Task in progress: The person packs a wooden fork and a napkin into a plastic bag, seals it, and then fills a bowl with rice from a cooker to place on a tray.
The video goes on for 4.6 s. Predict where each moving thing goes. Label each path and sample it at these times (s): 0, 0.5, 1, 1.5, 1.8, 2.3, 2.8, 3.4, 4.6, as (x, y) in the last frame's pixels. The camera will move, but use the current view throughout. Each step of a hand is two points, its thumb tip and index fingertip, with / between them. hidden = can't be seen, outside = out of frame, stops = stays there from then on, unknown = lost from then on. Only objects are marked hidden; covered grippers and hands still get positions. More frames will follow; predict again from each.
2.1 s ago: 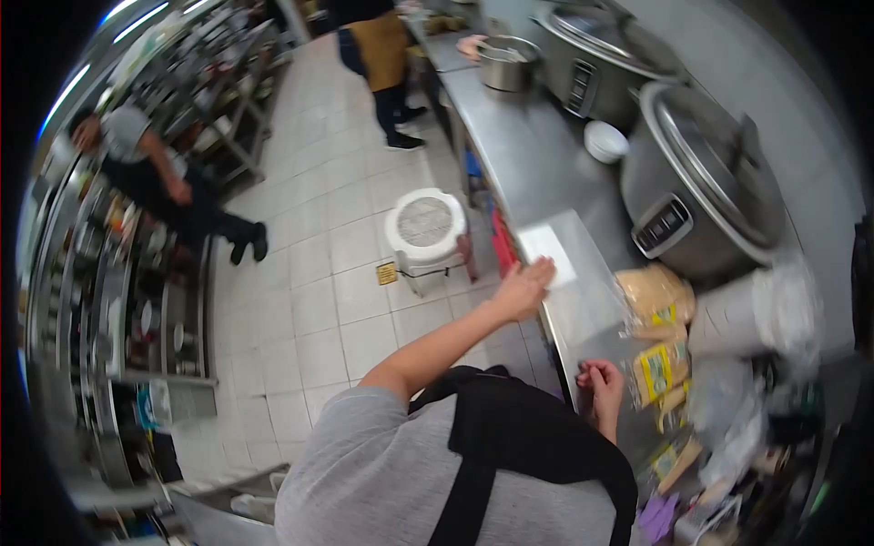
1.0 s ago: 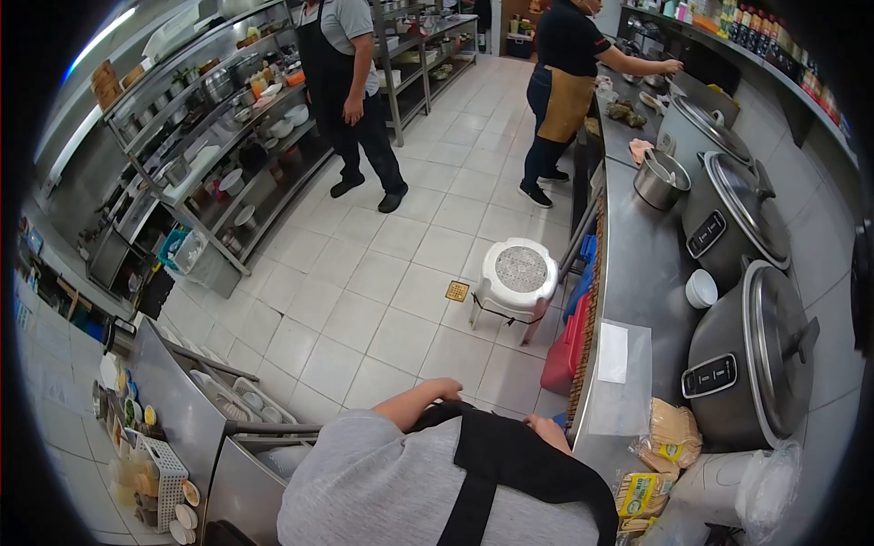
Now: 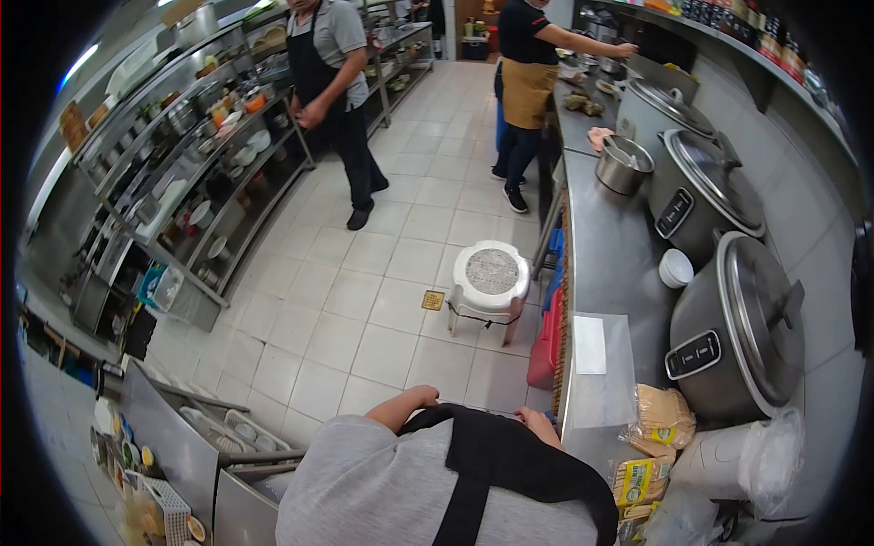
left hand: (436, 407)/(435, 399) (459, 397)/(449, 407) (468, 407)/(469, 408) (444, 403)/(443, 404) (485, 397)/(487, 395) (563, 479)/(565, 479) (570, 500)/(573, 501) (574, 497)/(576, 498) (586, 491)/(589, 495)
right hand: (513, 419)/(516, 413) (515, 420)/(518, 414) (513, 423)/(517, 417) (510, 423)/(515, 415) (528, 424)/(527, 419) (605, 513)/(604, 509) outside outside outside

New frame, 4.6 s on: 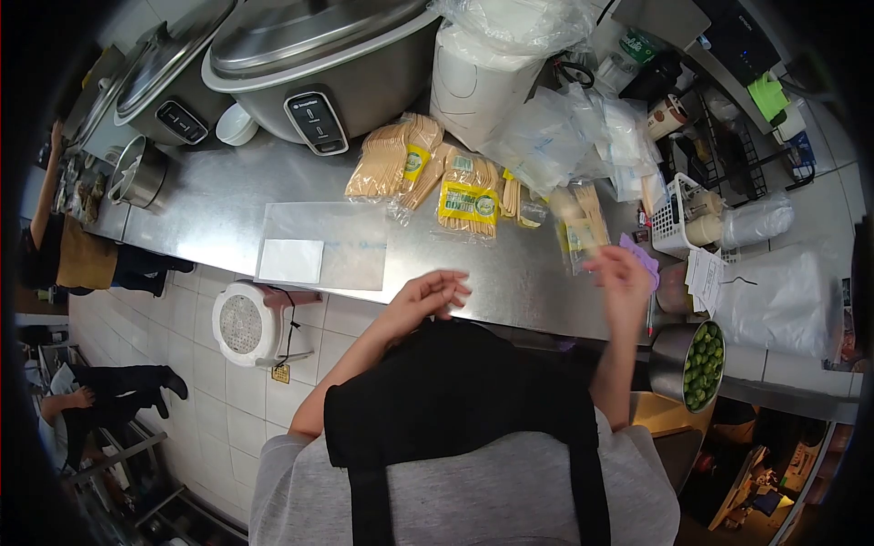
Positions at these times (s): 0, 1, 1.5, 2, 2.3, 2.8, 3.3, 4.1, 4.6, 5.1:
clear plastic bag: (322, 246) (322, 246) (322, 246) (322, 246) (322, 246) (322, 246) (314, 246) (346, 247) (349, 221) (357, 185)
wooden fork: (590, 248) (441, 257) (350, 312) (300, 335) (323, 313) (435, 213) (418, 229) (385, 233) (349, 229) hidden
wooden spoon: hidden (424, 285) (350, 312) (300, 335) (323, 313) (435, 213) (418, 229) (385, 233) (349, 229) hidden
left hand: (458, 299)/(467, 286) (389, 247)/(406, 241) (314, 277)/(312, 262) (260, 315)/(244, 308) (260, 291)/(271, 286) (389, 261)/(371, 247) (372, 246)/(359, 229) (353, 206)/(359, 193) (339, 193)/(339, 192) (304, 174)/(304, 175)
right hand: (598, 261)/(594, 253) (454, 294)/(458, 301) (374, 326)/(363, 323) (354, 352)/(317, 334) (359, 316)/(338, 308) (466, 239)/(457, 243) (453, 246)/(445, 251) (404, 236)/(400, 242) (380, 221)/(391, 230) (373, 145)/(364, 109)

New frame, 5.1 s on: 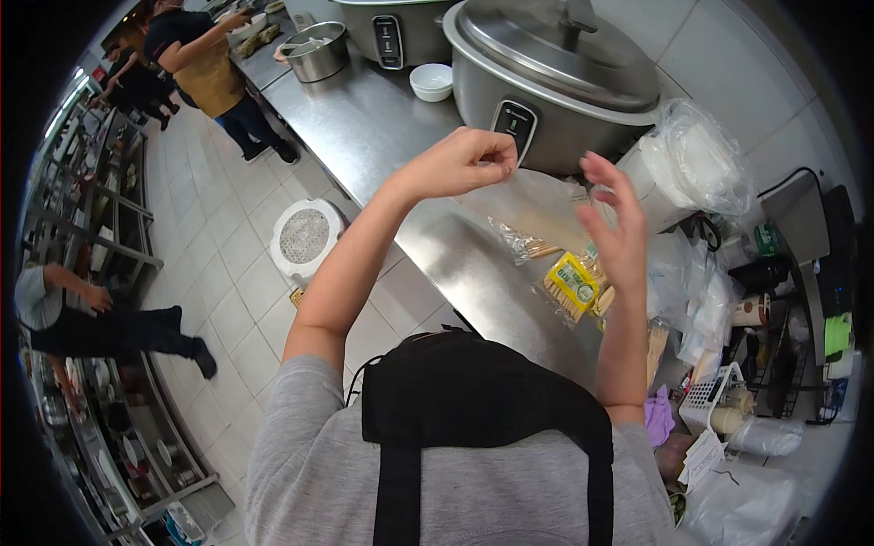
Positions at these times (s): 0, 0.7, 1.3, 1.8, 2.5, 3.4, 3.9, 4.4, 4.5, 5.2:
clear plastic bag: (519, 207) (507, 236) (494, 281) (490, 291) (499, 290) (495, 275) (506, 287) (485, 227) (481, 201) (449, 266)
white folded napkin: hidden hidden (471, 265) (469, 279) (464, 277) (462, 271) (466, 302) (466, 260) (467, 233) (456, 274)
wooden fork: hidden hidden hidden hidden hidden hidden (487, 315) (481, 268) (484, 247) hidden
wooden spoon: hidden hidden hidden hidden hidden hidden (487, 315) (481, 268) (484, 247) hidden
left hand: (506, 171)/(501, 171) (498, 205)/(496, 202) (436, 286)/(449, 276) (436, 279)/(437, 287) (470, 304)/(492, 276) (476, 287)/(498, 265) (458, 299)/(468, 297) (448, 274)/(466, 263) (453, 261)/(463, 239) (433, 282)/(441, 293)
right hand: (580, 195)/(589, 165) (551, 197)/(555, 176) (561, 308)/(561, 310) (555, 305)/(555, 306) (558, 299)/(559, 304) (517, 277)/(517, 271) (585, 225)/(586, 227) (494, 208)/(494, 204) (483, 204)/(484, 203) (471, 276)/(473, 280)

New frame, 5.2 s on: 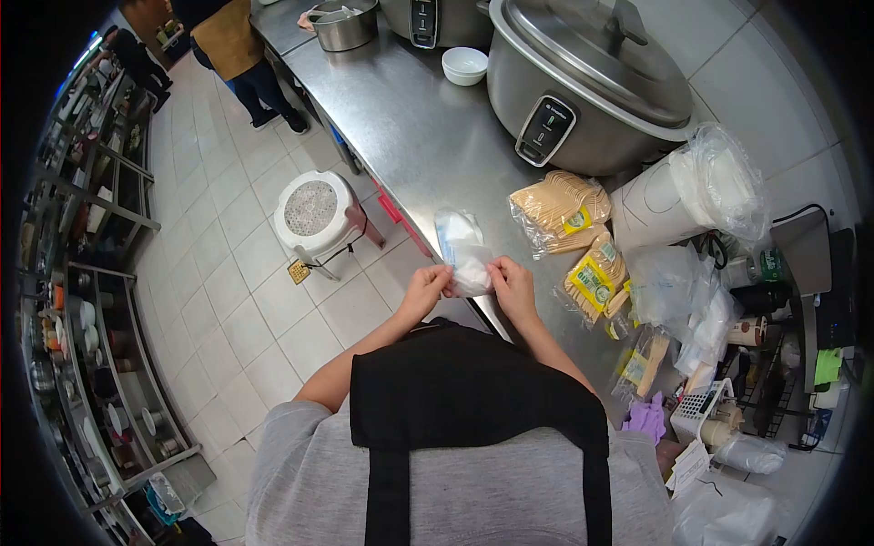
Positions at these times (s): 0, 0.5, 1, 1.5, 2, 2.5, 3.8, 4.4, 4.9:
clear plastic bag: (466, 253) (479, 251) (522, 248) (520, 254) (476, 272) (457, 265) (500, 286) (508, 289) (492, 252)
white folded napkin: (471, 262) (479, 251) (522, 248) (521, 244) (477, 265) (458, 254) (498, 268) (507, 273) (490, 237)
left hand: (451, 268)/(457, 280) (470, 249)/(486, 254) (521, 249)/(521, 251) (519, 256)/(524, 265) (472, 275)/(484, 277) (450, 269)/(461, 267) (504, 302)/(518, 296) (495, 288)/(515, 304) (470, 246)/(496, 236)
right hand: (490, 266)/(491, 270) (497, 267)/(496, 273) (737, 311)/(738, 306) (842, 356)/(838, 357) (841, 358)/(836, 360) (835, 371)/(831, 370) (487, 333)/(475, 305) (524, 298)/(525, 274) (529, 246)/(529, 208)

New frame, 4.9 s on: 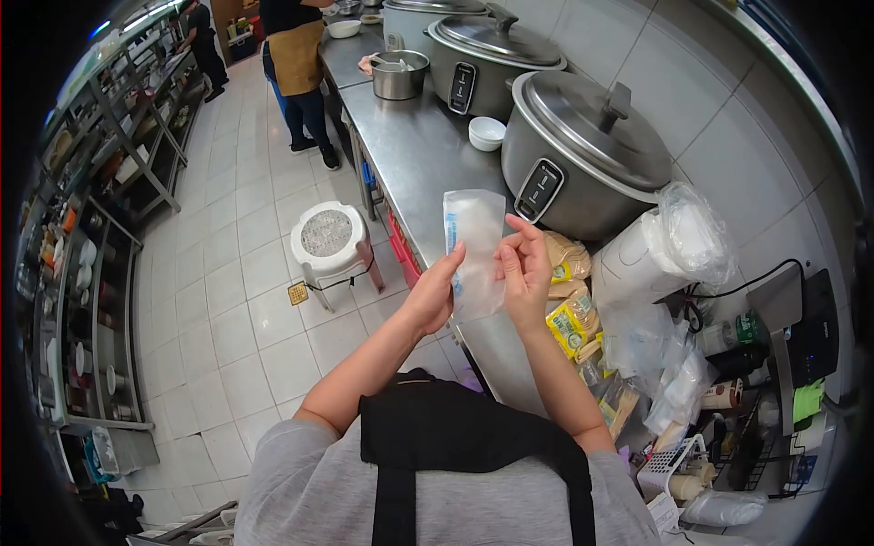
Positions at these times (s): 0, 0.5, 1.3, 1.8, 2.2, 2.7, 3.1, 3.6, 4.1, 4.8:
clear plastic bag: (477, 254) (468, 259) (449, 283) (478, 352) (688, 406) (665, 407) stops
white folded napkin: (477, 239) (466, 245) (450, 278) (478, 349) (687, 406) hidden hidden hidden hidden hidden
left hand: (461, 241)/(483, 247) (445, 242)/(470, 246) (443, 279)/(451, 275) (418, 259)/(422, 249) (472, 287)/(475, 277) (466, 291)/(471, 286) (484, 299)/(495, 294) (472, 311)/(483, 307) (468, 314)/(476, 308) (477, 311)/(484, 307)
right hand: (505, 246)/(508, 218) (483, 248)/(483, 219) (467, 317)/(462, 310) (507, 373)/(504, 385) (675, 427)/(658, 426) (632, 455)/(632, 457) (621, 476)/(626, 476) (621, 474)/(630, 469) (625, 472)/(628, 468) (622, 410)/(623, 416)

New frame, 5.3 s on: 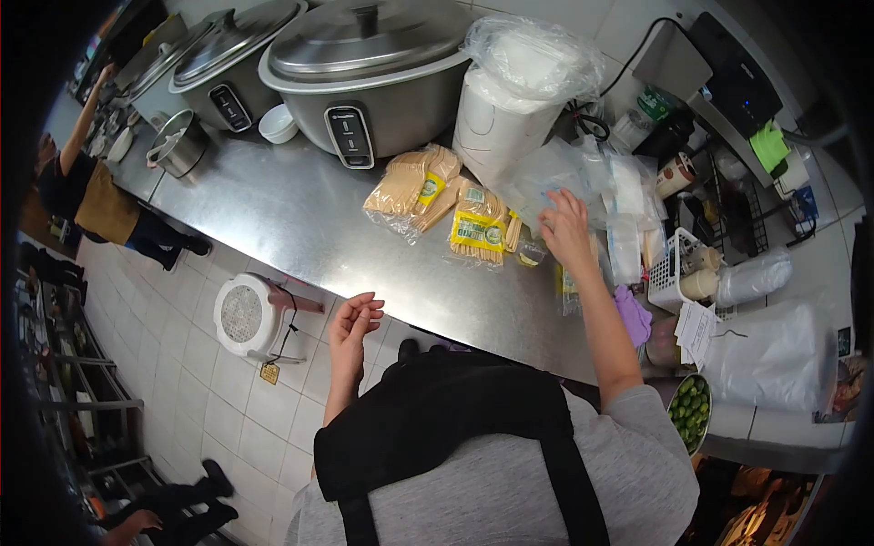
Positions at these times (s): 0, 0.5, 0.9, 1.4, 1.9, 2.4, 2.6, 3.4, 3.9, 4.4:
clear plastic bag: (553, 184) (404, 325) (358, 314) (345, 306) (343, 360) (349, 352) (375, 342) (351, 309) (362, 323) (242, 186)
left hand: (366, 307)/(371, 294) (395, 306)/(394, 286) (304, 319)/(308, 291) (275, 318)/(245, 301) (371, 329)/(346, 294) (377, 327)/(350, 292) (348, 342)/(329, 307) (307, 316)/(314, 300) (304, 329)/(318, 299) (284, 259)/(288, 228)
right hand: (555, 224)/(547, 211) (411, 341)/(406, 319) (410, 292)/(398, 291) (396, 294)/(397, 292) (382, 333)/(384, 333) (380, 337)/(385, 333) (383, 295)/(394, 301) (383, 302)/(372, 287) (381, 296)/(367, 280) (437, 312)/(437, 303)

